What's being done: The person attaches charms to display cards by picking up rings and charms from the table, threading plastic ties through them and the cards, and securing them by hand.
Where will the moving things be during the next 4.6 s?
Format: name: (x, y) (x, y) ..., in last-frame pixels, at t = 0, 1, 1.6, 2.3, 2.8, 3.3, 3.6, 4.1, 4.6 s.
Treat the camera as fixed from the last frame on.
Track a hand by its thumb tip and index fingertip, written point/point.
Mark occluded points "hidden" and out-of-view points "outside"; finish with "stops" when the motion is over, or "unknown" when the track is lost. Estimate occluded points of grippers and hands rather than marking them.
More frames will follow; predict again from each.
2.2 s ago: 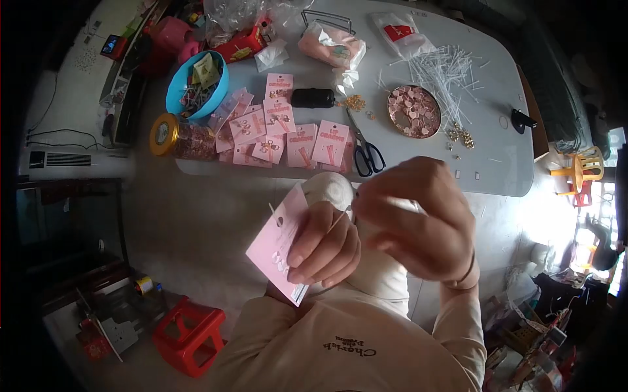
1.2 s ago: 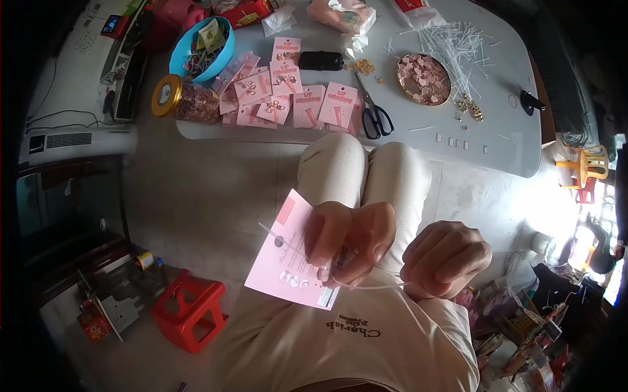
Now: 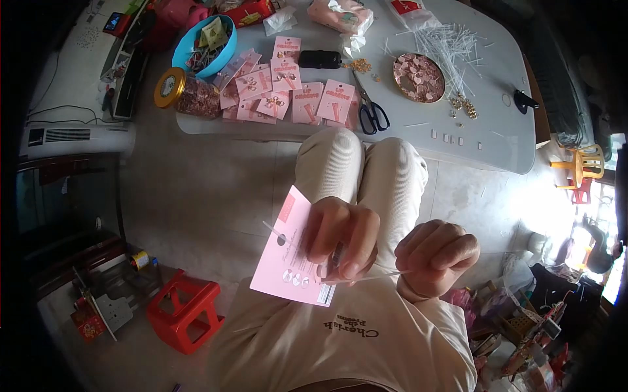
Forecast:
pink display card: (289, 250) (294, 248) (297, 248) (347, 248) (351, 275) (366, 290) (369, 280) (357, 290) (350, 293)
white plastic tie: (367, 277) (376, 274) (380, 274) (380, 263) hidden hidden hidden hidden hidden
left hand: (297, 257)/(311, 257) (297, 265)/(313, 249) (295, 268)/(315, 252) (341, 268)/(356, 262) (356, 281)/(352, 285) (376, 263)/(371, 284) (370, 257)/(368, 271) (369, 271)/(356, 280) (357, 270)/(346, 282)
right hand: (434, 283)/(436, 267) (439, 279)/(439, 263) (446, 279)/(446, 262) (387, 258)/(396, 244) (356, 255)/(352, 251) (377, 274)/(374, 276) (377, 266)/(373, 266) (375, 273)/(380, 269) (377, 261)/(382, 260)

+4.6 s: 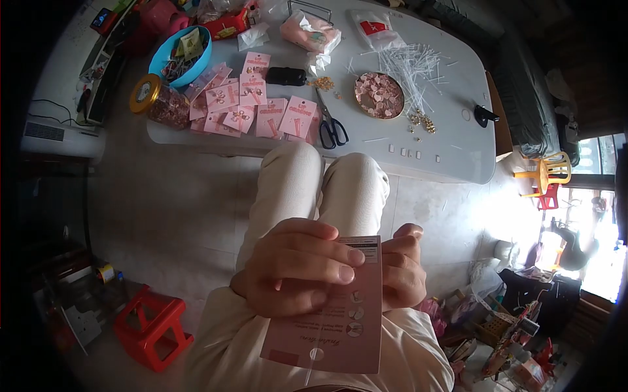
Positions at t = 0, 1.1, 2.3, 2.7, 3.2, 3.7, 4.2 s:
pink display card: (329, 312) (264, 244) (342, 82) (347, 94) (347, 90) stops
white plastic tie: hidden hidden hidden (356, 132) (358, 120) (356, 116) (354, 114)
left hand: (334, 289)/(325, 300) (274, 241)/(260, 243) (341, 86)/(339, 83) (348, 99)/(347, 96) (348, 92)/(346, 90) stops
right hand: (351, 278)/(357, 277) (420, 322)/(403, 289) (401, 153)/(403, 153) (394, 146)/(396, 149) (392, 139)/(392, 139) (395, 137)/(394, 137) (383, 134)/(382, 133)

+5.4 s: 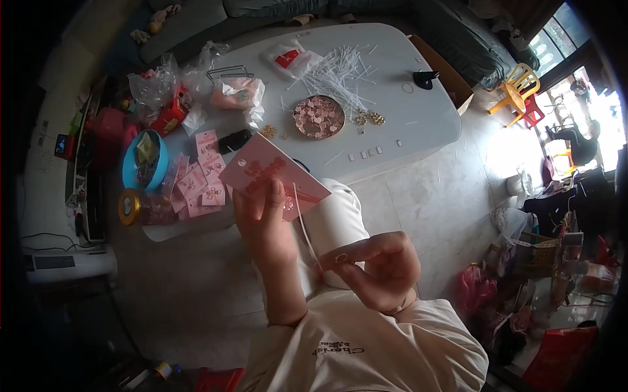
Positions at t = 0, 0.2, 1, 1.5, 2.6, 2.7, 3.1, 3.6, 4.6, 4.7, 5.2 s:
pink display card: (274, 176) (268, 174) (267, 178) (271, 177) (278, 180) (278, 182) (301, 212) (288, 207) (322, 237) (304, 232) (284, 238)
white plastic tie: (303, 228) (305, 223) (310, 223) (314, 225) (323, 227) (323, 227) (321, 260) (321, 247) hidden hidden (317, 259)
small gold ring: (341, 259) (342, 263) (358, 260) (347, 275) (346, 266) (346, 262) (329, 213) (320, 215) hidden hidden (314, 237)
left hand: (275, 186)/(259, 165) (271, 184)/(253, 166) (270, 186)/(252, 172) (273, 186)/(257, 171) (281, 187)/(265, 178) (282, 189)/(267, 181) (321, 219)/(298, 202) (310, 217)/(290, 203) (341, 242)/(328, 230) (335, 235)/(323, 223) (305, 241)/(299, 229)
right hand: (339, 269)/(362, 256) (339, 273)/(363, 262) (368, 267)/(365, 243) (354, 279)/(360, 251) (345, 271)/(357, 269) (340, 269)/(344, 268) (334, 223)/(331, 217) (332, 227)/(331, 225) (348, 251)/(347, 251) (347, 246)/(347, 245) (335, 265)/(329, 262)

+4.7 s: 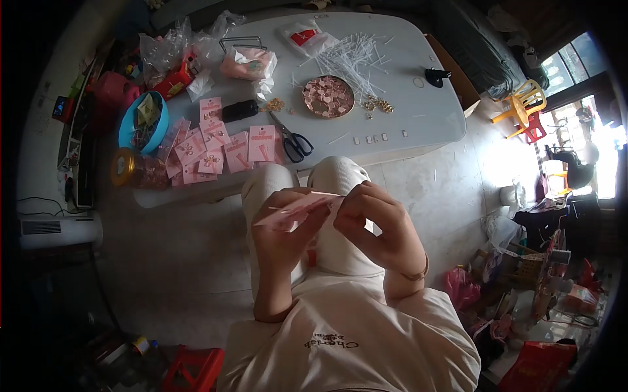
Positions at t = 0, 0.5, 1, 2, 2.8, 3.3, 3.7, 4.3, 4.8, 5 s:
pink display card: (297, 209) (275, 212) (267, 226) (242, 243) (254, 276) (276, 277) (286, 287) (302, 294) (324, 179) (312, 177)
white plastic tie: hidden (310, 236) (289, 249) (267, 269) (274, 289) (306, 269) (313, 265) (348, 261) (339, 222) (336, 210)
small gold ring: hidden (306, 215) (294, 229) (272, 243) (283, 268) hidden hidden hidden hidden hidden
left hand: (328, 215)/(318, 201) (297, 217)/(291, 205) (285, 227)/(274, 217) (253, 242)/(243, 228) (280, 255)/(250, 263) (298, 268)/(279, 270) (288, 290)/(285, 274) (301, 290)/(308, 285) (312, 205)/(326, 196) (300, 202)/(317, 199)
right hand: (341, 228)/(341, 226) (328, 245)/(323, 240) (305, 265)/(300, 264) (292, 277)/(286, 280) (299, 272)/(298, 277) (318, 265)/(317, 268) (358, 251)/(352, 227) (375, 256)/(364, 254) (331, 221)/(332, 221) (332, 224)/(333, 223)

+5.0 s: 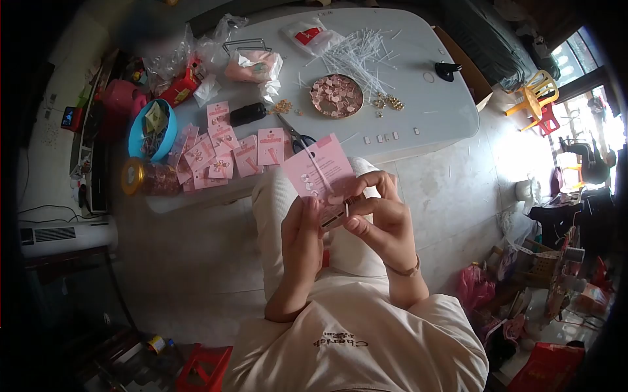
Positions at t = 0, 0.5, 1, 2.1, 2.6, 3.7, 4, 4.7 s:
pink display card: (321, 176) (312, 180) (319, 192) (304, 178) (335, 187) (342, 207) (346, 202) (309, 173)
white plastic tie: (345, 209) (324, 216) (327, 221) hidden hidden hidden hidden hidden
left hand: (310, 201)/(327, 197) (303, 212)/(319, 211) (311, 226)/(325, 225) (306, 213)/(311, 195) (329, 225)/(331, 194) (333, 222)/(336, 203) (341, 229)/(346, 209) (302, 202)/(305, 181)
right hand: (341, 223)/(343, 221) (332, 232)/(336, 226) (335, 232)/(338, 227) (320, 207)/(319, 201) (335, 211)/(336, 207) (346, 194)/(349, 186) (355, 196)/(359, 190) (316, 222)/(307, 186)

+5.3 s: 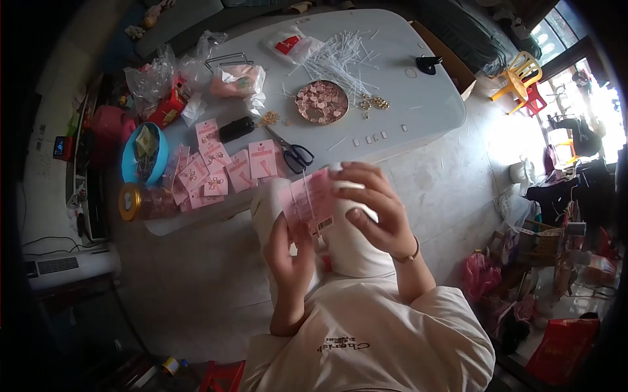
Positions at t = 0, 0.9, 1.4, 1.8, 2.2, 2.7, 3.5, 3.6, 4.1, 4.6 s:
pink display card: (309, 204) (340, 214) (296, 179) (284, 209) (272, 233) (297, 223) (286, 312) (290, 311) (286, 313) (276, 316)
white plastic tie: (295, 203) (291, 188) (289, 181) hidden hidden hidden (277, 319) (282, 318) (292, 328) (269, 335)
small gold ring: hidden hidden hidden (295, 210) (281, 233) (308, 229) hidden hidden hidden hidden
white plastic tie: hidden hidden hidden hidden (354, 108) (356, 123) (330, 252) (332, 254) (388, 253) (368, 274)
left hand: (304, 231)/(296, 208) (332, 235)/(336, 219) (296, 203)/(289, 184) (282, 219)/(281, 208) (268, 241)/(265, 234) (294, 232)/(293, 221) (289, 312)/(302, 308) (290, 312)/(307, 308) (283, 305)/(293, 300) (278, 290)/(287, 298)
right hand: (332, 223)/(324, 196) (344, 202)/(344, 197) (305, 210)/(309, 193) (341, 173)/(339, 161) (359, 114)/(361, 114) (362, 117)/(359, 116) (346, 237)/(336, 227) (348, 240)/(340, 230) (435, 220)/(427, 209) (403, 264)/(405, 251)

